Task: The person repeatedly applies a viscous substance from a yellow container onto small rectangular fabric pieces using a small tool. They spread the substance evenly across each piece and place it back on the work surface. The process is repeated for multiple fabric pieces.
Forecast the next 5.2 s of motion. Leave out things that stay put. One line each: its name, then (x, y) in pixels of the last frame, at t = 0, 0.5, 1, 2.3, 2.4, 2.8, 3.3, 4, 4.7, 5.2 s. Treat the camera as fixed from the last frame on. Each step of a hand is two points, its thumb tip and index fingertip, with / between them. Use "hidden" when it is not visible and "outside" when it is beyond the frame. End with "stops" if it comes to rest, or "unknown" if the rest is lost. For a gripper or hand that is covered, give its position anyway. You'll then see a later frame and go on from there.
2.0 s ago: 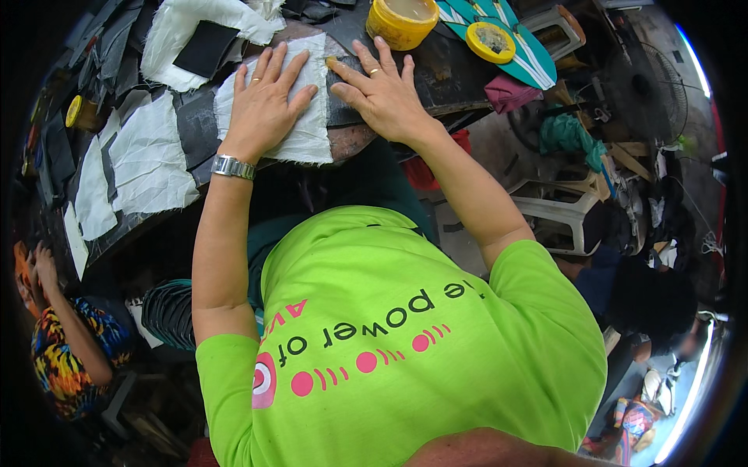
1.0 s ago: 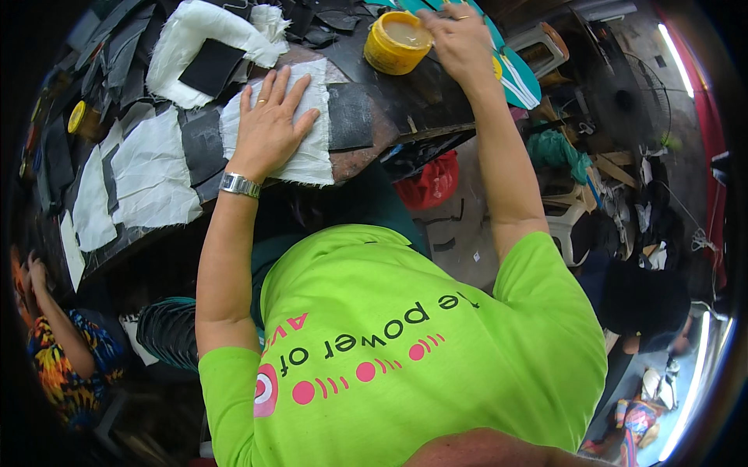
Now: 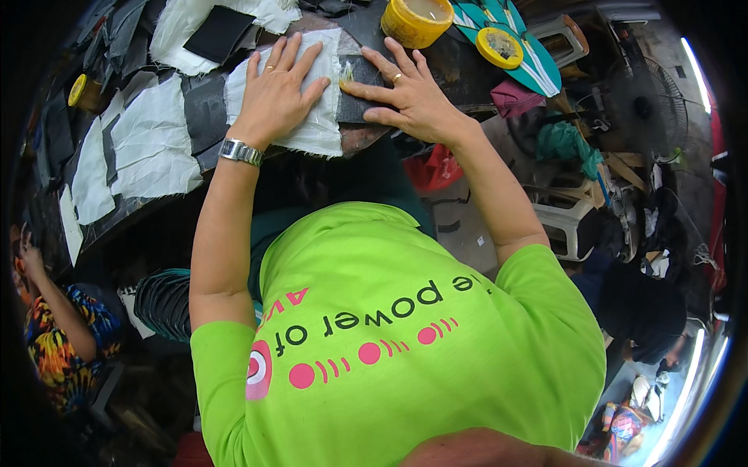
white fabric piece with black patch: (304, 93) (305, 92) (306, 88) (121, 162) (130, 150) (139, 140) (124, 139) stops
white fabric piece with black patch: (216, 23) (216, 23) (216, 23) (216, 23) (216, 23) (216, 23) outside (319, 95) (314, 95) (310, 98)
left hand: (321, 80)/(317, 44) (320, 55)/(315, 42) (310, 40)/(304, 27) (98, 119)/(94, 103) (112, 113)/(109, 102) (114, 97)/(119, 78) (209, 55)/(211, 40) (178, 38)/(183, 21) (349, 105)/(326, 49) (321, 83)/(317, 49)
right hand: (364, 118)/(345, 91) (440, 93)/(415, 74) (373, 55)/(372, 33) (150, 127)/(119, 90) (162, 111)/(132, 82) (241, 40)/(179, 38) outside (373, 86)/(398, 45) (432, 2)/outside (395, 45)/(392, 63)

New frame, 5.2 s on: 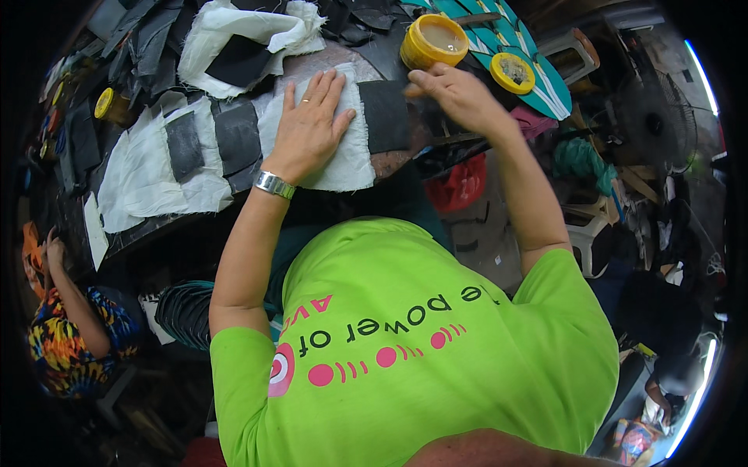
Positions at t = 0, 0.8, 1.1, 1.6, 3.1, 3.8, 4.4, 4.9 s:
left hand: (345, 111)/(340, 78) (328, 106)/(332, 76) (344, 117)/(339, 78) (341, 120)/(341, 80) (341, 124)/(340, 83) (351, 125)/(324, 58) (352, 128)/(320, 58) (323, 96)/(315, 67)
right hand: (414, 75)/(411, 91) (370, 164)/(348, 142) (397, 103)/(369, 95) (387, 146)/(361, 123) (394, 124)/(377, 95) (366, 93)/(346, 79) (360, 112)/(340, 92) (456, 26)/(452, 27)

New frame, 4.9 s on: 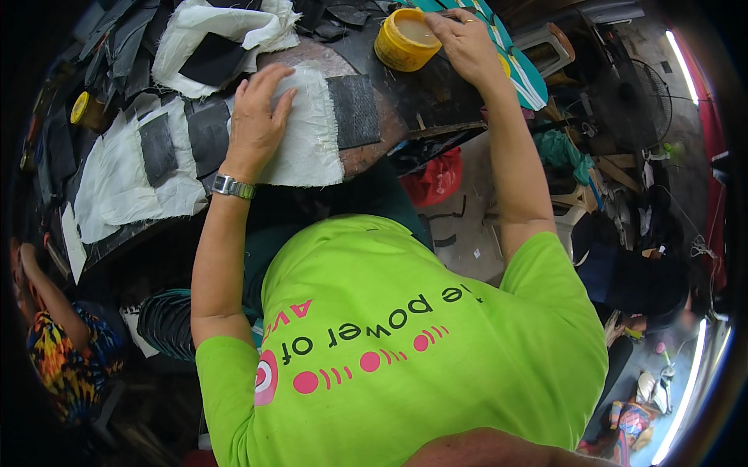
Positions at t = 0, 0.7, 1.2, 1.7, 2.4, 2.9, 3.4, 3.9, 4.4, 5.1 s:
white fabric piece with black patch: (304, 121) (303, 117) (303, 114) (300, 126) (109, 181) stops
white fabric piece with black patch: (217, 46) (217, 46) (217, 46) (217, 46) (217, 46) (217, 46) (220, 43) (260, 94) (303, 115) (301, 118)
left hand: (296, 93)/(288, 64) (300, 103)/(298, 71) (295, 73)/(291, 60) (286, 126)/(283, 107) (95, 150)/(92, 137) (172, 93)/(162, 71) (205, 57)/(204, 55) (316, 115)/(314, 102) (327, 137)/(329, 108) (350, 162)/(331, 100)
right hand: (431, 20)/(426, 21) (330, 146)/(311, 120) (354, 210)/(327, 183) (401, 63)/(393, 30) (351, 78)/(353, 42) (328, 103)/(335, 48) (334, 95)/(352, 38) (355, 99)/(374, 55) (366, 103)/(355, 39) (317, 40)/(326, 3)

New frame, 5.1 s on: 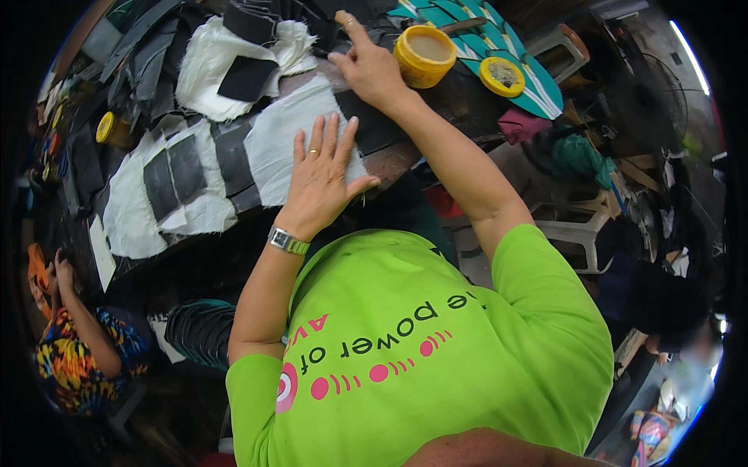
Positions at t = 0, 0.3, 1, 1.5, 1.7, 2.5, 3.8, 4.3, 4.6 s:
left hand: (373, 179)/(352, 119) (363, 146)/(343, 95) (331, 135)/(309, 98) (316, 131)/(307, 98) (315, 131)/(307, 98) (325, 137)/(312, 102) (322, 143)/(306, 105) (330, 142)/(307, 103) (330, 141)/(306, 99)
right hand: (334, 60)/(340, 24) (428, 21)/(433, 22) (369, 96)/(361, 106) (348, 127)/(328, 109) (369, 160)/(349, 148) (362, 130)/(338, 107) (389, 133)/(368, 111) (379, 125)/(364, 101) (375, 129)/(359, 102)

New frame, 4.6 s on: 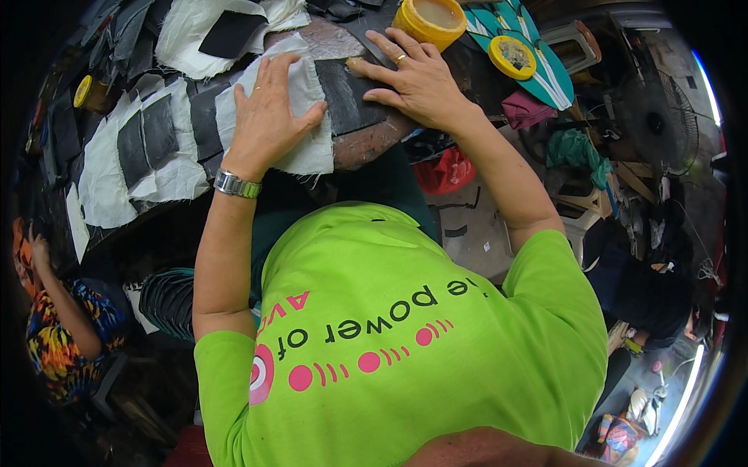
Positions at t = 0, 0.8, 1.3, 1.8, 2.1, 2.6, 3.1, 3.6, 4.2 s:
left hand: (317, 104)/(295, 58) (316, 106)/(322, 68) (316, 106)/(321, 68) (318, 105)/(323, 69) (318, 105)/(323, 68) (317, 104)/(323, 67) (317, 101)/(300, 49) (318, 87)/(295, 38) (305, 87)/(292, 51)
right hand: (368, 95)/(353, 65) (378, 117)/(352, 99) (459, 26)/(437, 27) (425, 47)/(423, 64) (384, 84)/(366, 68) (376, 91)/(371, 68) (377, 49)/(356, 48) outside/(454, 9) (311, 68)/(308, 37)

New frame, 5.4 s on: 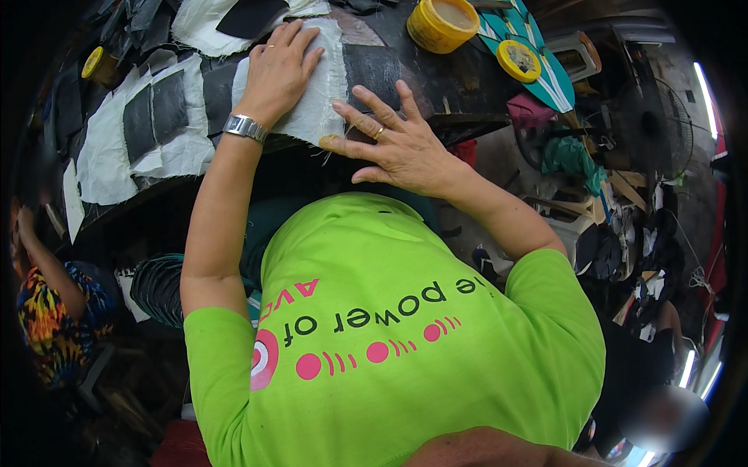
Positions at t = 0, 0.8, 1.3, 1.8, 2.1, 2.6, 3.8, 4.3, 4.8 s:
white fabric piece with black patch: (318, 82) (205, 125) (85, 163) (95, 143) stops
white fabric piece with black patch: (237, 14) (237, 14) (237, 14) (237, 14) (237, 14) outside (361, 77) (343, 75) (348, 65)
left hand: (316, 52)/(313, 29) (184, 113)/(184, 86) (70, 138)/(74, 115) (82, 100)/(78, 73) (250, 41)/(243, 21) outside (352, 98)/(325, 43) (304, 128)/(309, 118) (348, 111)/(348, 76)
right hand: (351, 184)/(325, 146) (411, 49)/(417, 19) (397, 60)/(404, 27) (400, 60)/(403, 28) (385, 69)/(397, 27) (388, 66)/(405, 25) (396, 85)/(453, 17) (407, 78)/(450, 30) (397, 78)/(438, 36)

